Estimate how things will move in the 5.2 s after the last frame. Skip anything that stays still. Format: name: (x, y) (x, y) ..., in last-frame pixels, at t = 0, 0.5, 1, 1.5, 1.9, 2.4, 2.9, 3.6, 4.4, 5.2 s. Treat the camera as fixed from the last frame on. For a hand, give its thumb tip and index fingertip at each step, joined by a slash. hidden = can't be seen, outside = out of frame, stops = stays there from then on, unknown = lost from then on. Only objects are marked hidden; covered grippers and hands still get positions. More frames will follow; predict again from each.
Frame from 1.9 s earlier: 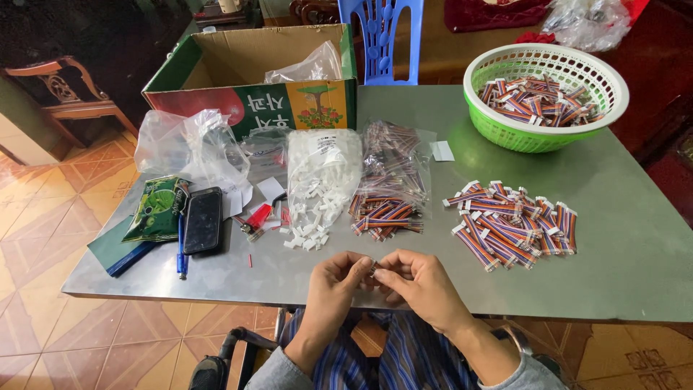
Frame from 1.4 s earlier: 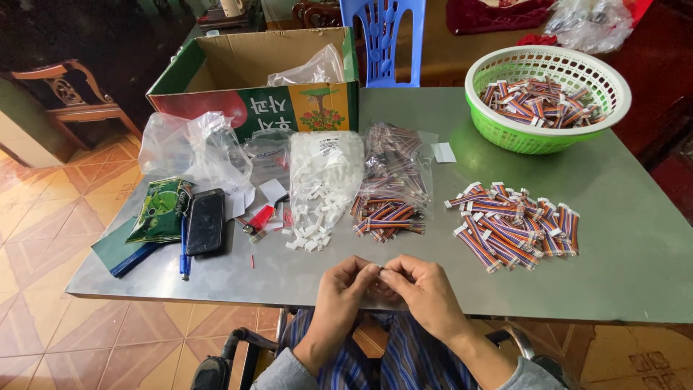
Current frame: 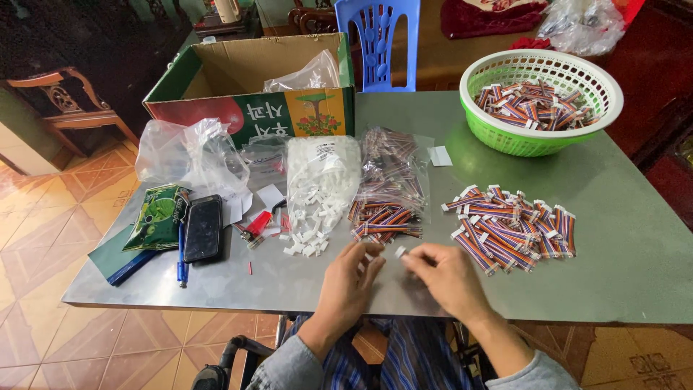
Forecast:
striped ribbon cable: (418, 263) (464, 243) stops
striped ribbon cable: hidden (364, 212) (392, 249) (387, 287) (381, 303) (378, 289) (396, 269) (375, 276) (389, 271) (389, 277)
small white plastic connector: (401, 252) (427, 239) (454, 225) stops
small white plastic connector: hidden hidden hidden hidden hidden hidden hidden (362, 278) (372, 262) (377, 272)
left hand: (381, 260)/(382, 254) (362, 233)/(365, 240) (388, 273)/(377, 248) (386, 306)/(377, 273) (374, 279)/(374, 284) (372, 271)/(370, 280) (309, 263)/(300, 245) (360, 286)/(354, 288) (367, 261)/(373, 256) (373, 269)/(378, 263)
right hand: (402, 259)/(404, 271) (448, 240)/(453, 228) (384, 271)/(381, 273) (379, 277)/(382, 282) (366, 294)/(376, 306) (371, 284)/(371, 294) (393, 269)/(391, 278) (376, 280)/(375, 288) (386, 273)/(384, 279) (386, 276)/(388, 290)

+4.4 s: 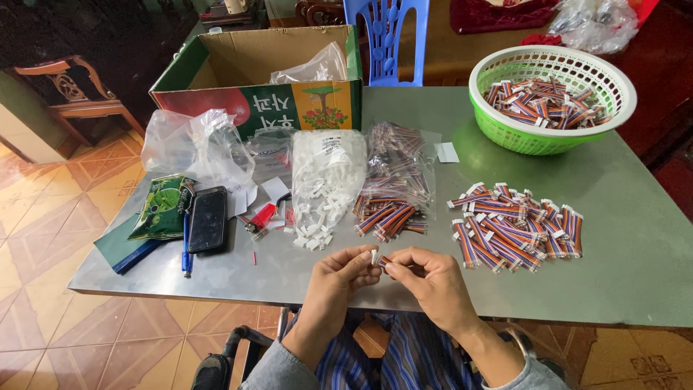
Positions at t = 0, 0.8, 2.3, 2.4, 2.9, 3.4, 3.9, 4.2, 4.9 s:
striped ribbon cable: (391, 265) (391, 272) (393, 272) (393, 271) (387, 271) (386, 274) (386, 271) (386, 271) (462, 241)
left hand: (369, 255)/(375, 250) (376, 264)/(381, 257) (375, 268)/(380, 262) (375, 269)/(381, 262) (373, 260)/(378, 272) (379, 267)/(381, 277) (378, 261)/(381, 276) (373, 259)/(375, 273) (367, 229)/(365, 227)
right hand: (388, 267)/(386, 274) (389, 270)/(390, 285) (383, 274)/(384, 284) (384, 275)/(386, 284) (376, 276)/(380, 277) (384, 273)/(382, 283) (380, 268)/(386, 285) (380, 271)/(386, 285) (439, 240)/(447, 230)

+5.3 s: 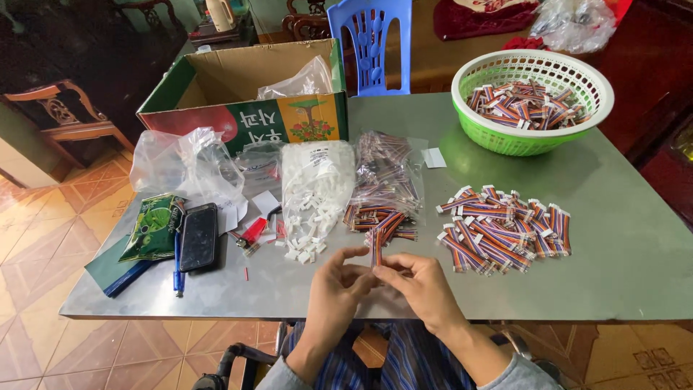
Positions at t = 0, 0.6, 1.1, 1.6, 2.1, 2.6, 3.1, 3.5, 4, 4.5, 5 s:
striped ribbon cable: (376, 249) (383, 290) (378, 316) (367, 291) (382, 271) (381, 274) (383, 275) (384, 275) (385, 278) (385, 285) (384, 285)
small white plastic connector: hidden hidden hidden hidden hidden hidden (363, 266) (370, 269) (372, 274) stops
left hand: (377, 274)/(371, 254) (382, 310)/(372, 264) (369, 288)/(370, 292) (358, 275)/(357, 287) (322, 261)/(306, 263) (315, 255)/(312, 260) (360, 266)/(367, 267) (366, 268)/(372, 261) (368, 271)/(374, 267) (367, 282)/(374, 274) (369, 281)/(375, 276)
right hand: (374, 270)/(369, 266) (373, 280)/(381, 292) (360, 301)/(371, 311) (362, 284)/(362, 297) (379, 271)/(382, 283) (378, 274)/(381, 287) (379, 276)/(378, 285) (381, 277)/(380, 287) (382, 278)/(388, 292) (378, 286)/(385, 295) (379, 282)/(380, 295)

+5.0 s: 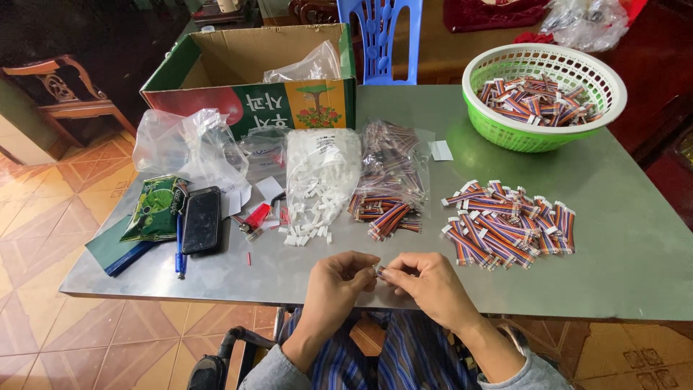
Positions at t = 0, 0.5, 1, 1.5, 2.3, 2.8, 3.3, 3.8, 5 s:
striped ribbon cable: (389, 274) (391, 273) (391, 271) (387, 272) (380, 274) (382, 271) (394, 267) (463, 243) (464, 256)
striped ribbon cable: hidden hidden hidden hidden hidden hidden hidden (374, 209) (386, 277)
small white plastic connector: (377, 269) (378, 268) (378, 266) (372, 267) (375, 267) (404, 253) (428, 241) (448, 231) (446, 232)
left hand: (373, 270)/(380, 266) (373, 268)/(380, 264) (375, 266)/(380, 260) (369, 258)/(378, 261) (370, 260)/(370, 278) (371, 261)/(374, 277) (385, 255)/(380, 271) (380, 231)/(379, 212) (390, 302)/(377, 268)
right hand: (383, 271)/(384, 285) (382, 275)/(386, 288) (380, 275)/(384, 283) (375, 272)/(378, 283) (377, 269)/(377, 280) (373, 270)/(373, 280) (387, 266)/(391, 281) (443, 242)/(453, 225) (378, 269)/(380, 274)

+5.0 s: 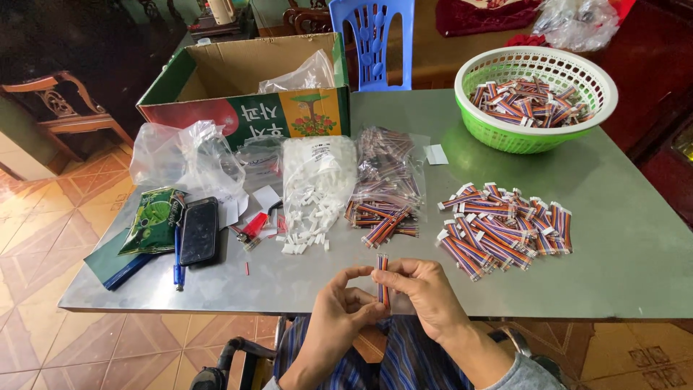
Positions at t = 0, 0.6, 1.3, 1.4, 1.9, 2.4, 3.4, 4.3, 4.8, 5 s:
striped ribbon cable: (383, 282) (377, 300) (388, 310) (388, 310) (376, 281) (383, 270) (385, 267) (383, 272) (384, 278) (386, 281)
small white plastic connector: hidden hidden hidden hidden hidden hidden (369, 263) (369, 267) (372, 275) (374, 277)
left hand: (387, 307)/(374, 273) (373, 278)/(367, 283) (377, 284)/(370, 287) (377, 280)/(370, 287) (370, 268)/(370, 271) (332, 244)/(324, 251) (363, 263)/(366, 260) (364, 264)/(370, 260) (367, 279)/(375, 265) (370, 282)/(376, 267)
right hand: (374, 274)/(377, 279) (365, 288)/(369, 299) (370, 294)/(384, 306) (368, 296)/(381, 307) (369, 275)/(371, 287) (379, 271)/(386, 288) (382, 267)/(381, 277) (380, 274)/(380, 281) (380, 277)/(385, 292) (381, 280)/(384, 291)

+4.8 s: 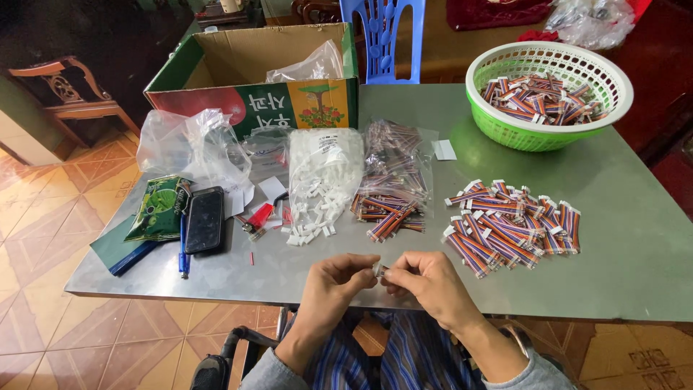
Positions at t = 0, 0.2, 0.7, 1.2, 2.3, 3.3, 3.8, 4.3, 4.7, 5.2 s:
striped ribbon cable: (389, 273) (390, 276) (389, 273) (390, 271) (391, 272) (382, 272) (384, 269) (382, 266) (388, 269) (459, 241)
small white plastic connector: (377, 269) (379, 272) (376, 270) (378, 268) (378, 268) (378, 266) (376, 264) (402, 252) (420, 243) (440, 233)
left hand: (372, 273)/(380, 259) (375, 276)/(381, 261) (371, 275)/(379, 264) (373, 271)/(381, 261) (375, 271)/(382, 261) (374, 264)/(376, 277) (372, 258)/(371, 277) (371, 256)/(372, 274) (379, 260)/(379, 274) (368, 231)/(369, 234)
right hand: (385, 271)/(390, 286) (386, 275)/(389, 286) (386, 272)/(390, 285) (385, 270)/(390, 285) (383, 275)/(384, 286) (380, 269)/(383, 283) (377, 274)/(382, 282) (378, 269)/(389, 279) (384, 269)/(388, 285) (443, 244)/(452, 227)

